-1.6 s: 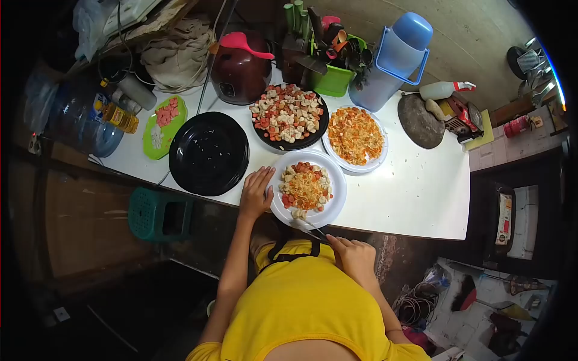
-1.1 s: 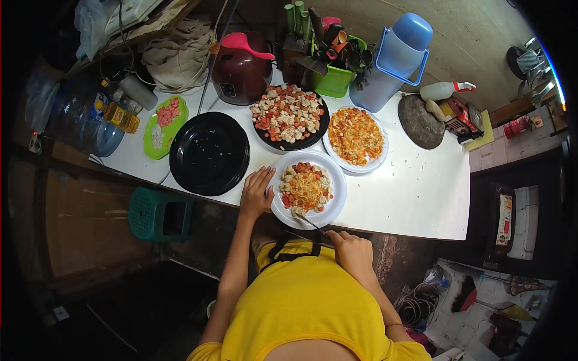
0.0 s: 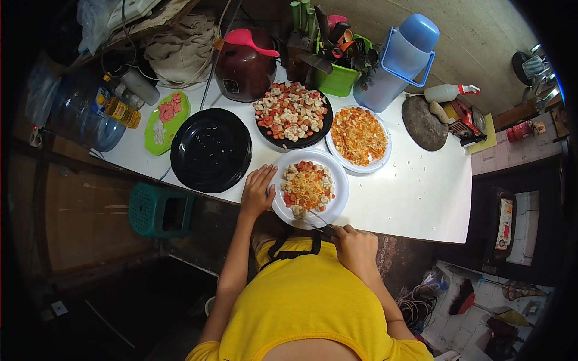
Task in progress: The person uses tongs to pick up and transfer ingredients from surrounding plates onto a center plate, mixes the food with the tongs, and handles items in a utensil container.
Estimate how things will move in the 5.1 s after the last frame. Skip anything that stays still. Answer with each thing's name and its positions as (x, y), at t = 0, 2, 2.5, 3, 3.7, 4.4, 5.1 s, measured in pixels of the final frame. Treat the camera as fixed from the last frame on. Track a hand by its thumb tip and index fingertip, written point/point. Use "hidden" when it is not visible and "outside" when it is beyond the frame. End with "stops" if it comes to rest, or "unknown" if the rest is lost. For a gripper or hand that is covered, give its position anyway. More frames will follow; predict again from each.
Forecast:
metal tongs: (321, 223) (313, 222) (332, 201) (335, 149) (314, 117) (313, 114) (303, 113)
right hand: (336, 239)/(337, 230) (333, 236)/(330, 230) (348, 216)/(350, 210) (351, 163)/(354, 154) (319, 126)/(320, 129) (333, 123)/(332, 121) (322, 117)/(324, 117)

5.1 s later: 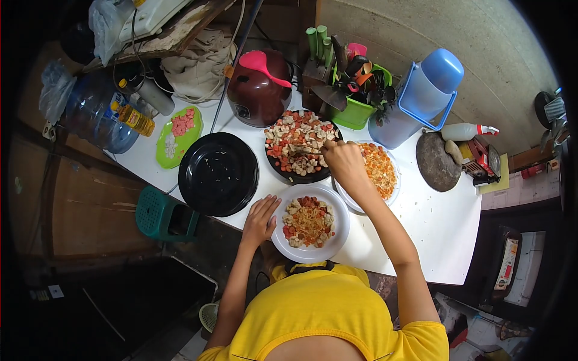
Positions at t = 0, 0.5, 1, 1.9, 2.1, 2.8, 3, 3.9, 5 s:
metal tongs: (312, 151) (322, 148) (319, 143) (333, 147) (331, 153) (327, 147) (324, 149) (332, 150) (319, 263)
pale meatball piece: hidden hidden hidden hidden hidden hidden hidden (308, 146) (304, 252)
right hand: (331, 156)/(332, 157) (345, 156)/(342, 152) (328, 152)/(328, 151) (349, 152)/(349, 148) (348, 157)/(349, 153) (340, 155)/(342, 155) (344, 153)/(344, 153) (354, 156)/(354, 155) (333, 274)/(334, 273)

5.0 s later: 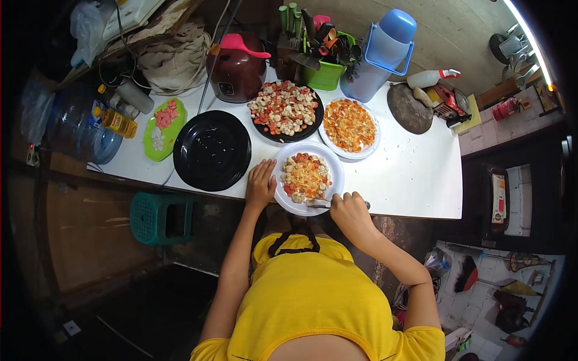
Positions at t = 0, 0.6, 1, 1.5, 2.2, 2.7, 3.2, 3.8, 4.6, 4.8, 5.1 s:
metal tongs: (327, 204) (319, 212) (325, 205) (326, 205) (328, 104) (323, 106) (329, 112) (333, 118) (337, 193) (335, 210) (336, 209)
pale meatball piece: hidden hidden hidden hidden hidden hidden hidden (314, 104) (318, 176) (317, 192) (317, 195)
right hand: (343, 211)/(344, 211) (336, 223)/(336, 224) (341, 216)/(340, 218) (344, 217)/(343, 218) (343, 114)/(344, 115) (338, 112)/(341, 111) (341, 123)/(339, 116) (343, 128)/(342, 123) (350, 208)/(350, 201) (348, 224)/(348, 216) (349, 224)/(350, 216)

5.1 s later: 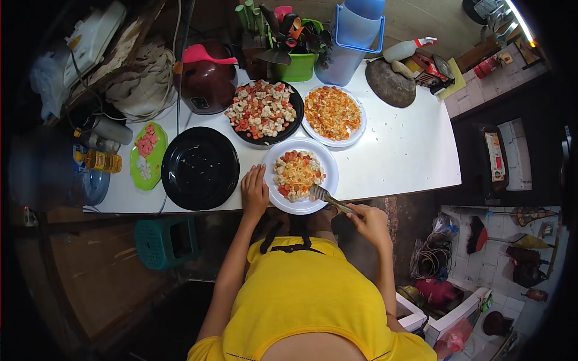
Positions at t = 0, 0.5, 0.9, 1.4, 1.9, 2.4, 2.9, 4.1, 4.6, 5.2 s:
metal tongs: (335, 202) (342, 199) (345, 201) (336, 201) (337, 191) (352, 156) (327, 113) (318, 116) (293, 119) (292, 101)
right hand: (350, 215)/(350, 206) (360, 213)/(358, 203) (365, 210)/(361, 203) (362, 204)/(353, 200) (361, 192)/(355, 188) (374, 162)/(369, 153) (340, 118)/(345, 115) (336, 124)/(330, 118) (308, 121)/(305, 117) (310, 108)/(306, 102)

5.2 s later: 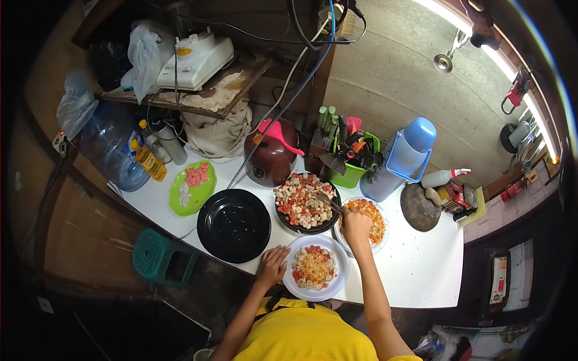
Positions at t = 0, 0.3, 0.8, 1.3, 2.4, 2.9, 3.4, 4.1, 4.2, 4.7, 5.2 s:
metal tongs: (334, 206) (326, 202) (316, 205) (318, 204) (318, 206) (337, 222) (352, 284) (357, 283) (354, 283) (350, 290) (344, 299)
red sausage piece: hidden hidden hidden hidden hidden hidden (339, 269) (345, 267) (342, 266) (334, 274) (328, 285)
right hand: (346, 217)/(345, 211) (335, 211)/(335, 204) (319, 213)/(318, 209) (327, 206)/(327, 209) (331, 209)/(332, 212) (348, 230)/(345, 225) (365, 300)/(365, 295) (364, 298)/(367, 294) (362, 297)/(365, 293) (359, 302)/(361, 296) (356, 311)/(358, 306)

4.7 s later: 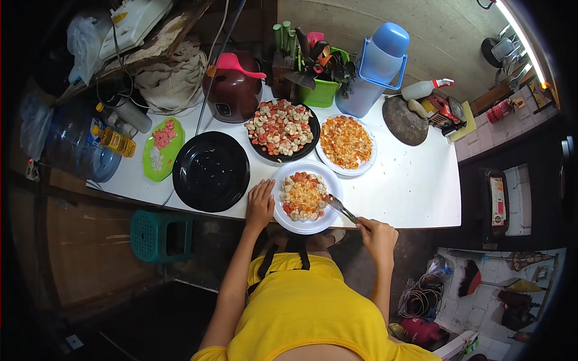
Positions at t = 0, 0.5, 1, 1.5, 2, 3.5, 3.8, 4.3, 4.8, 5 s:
metal tongs: (348, 213) (344, 225) (336, 226) (338, 218) (345, 221) (342, 220) (343, 219) (340, 213) (342, 206) (343, 209)
red sausage piece: (326, 199) (323, 213) (316, 215) (319, 210) stops
right hand: (360, 226)/(361, 218) (359, 237)/(360, 230) (351, 236)/(352, 227) (355, 229)/(354, 222) (360, 232)/(361, 225) (361, 226)/(356, 220) (362, 225)/(356, 220) (359, 214)/(354, 212) (359, 204)/(353, 203) (361, 205)/(354, 205)

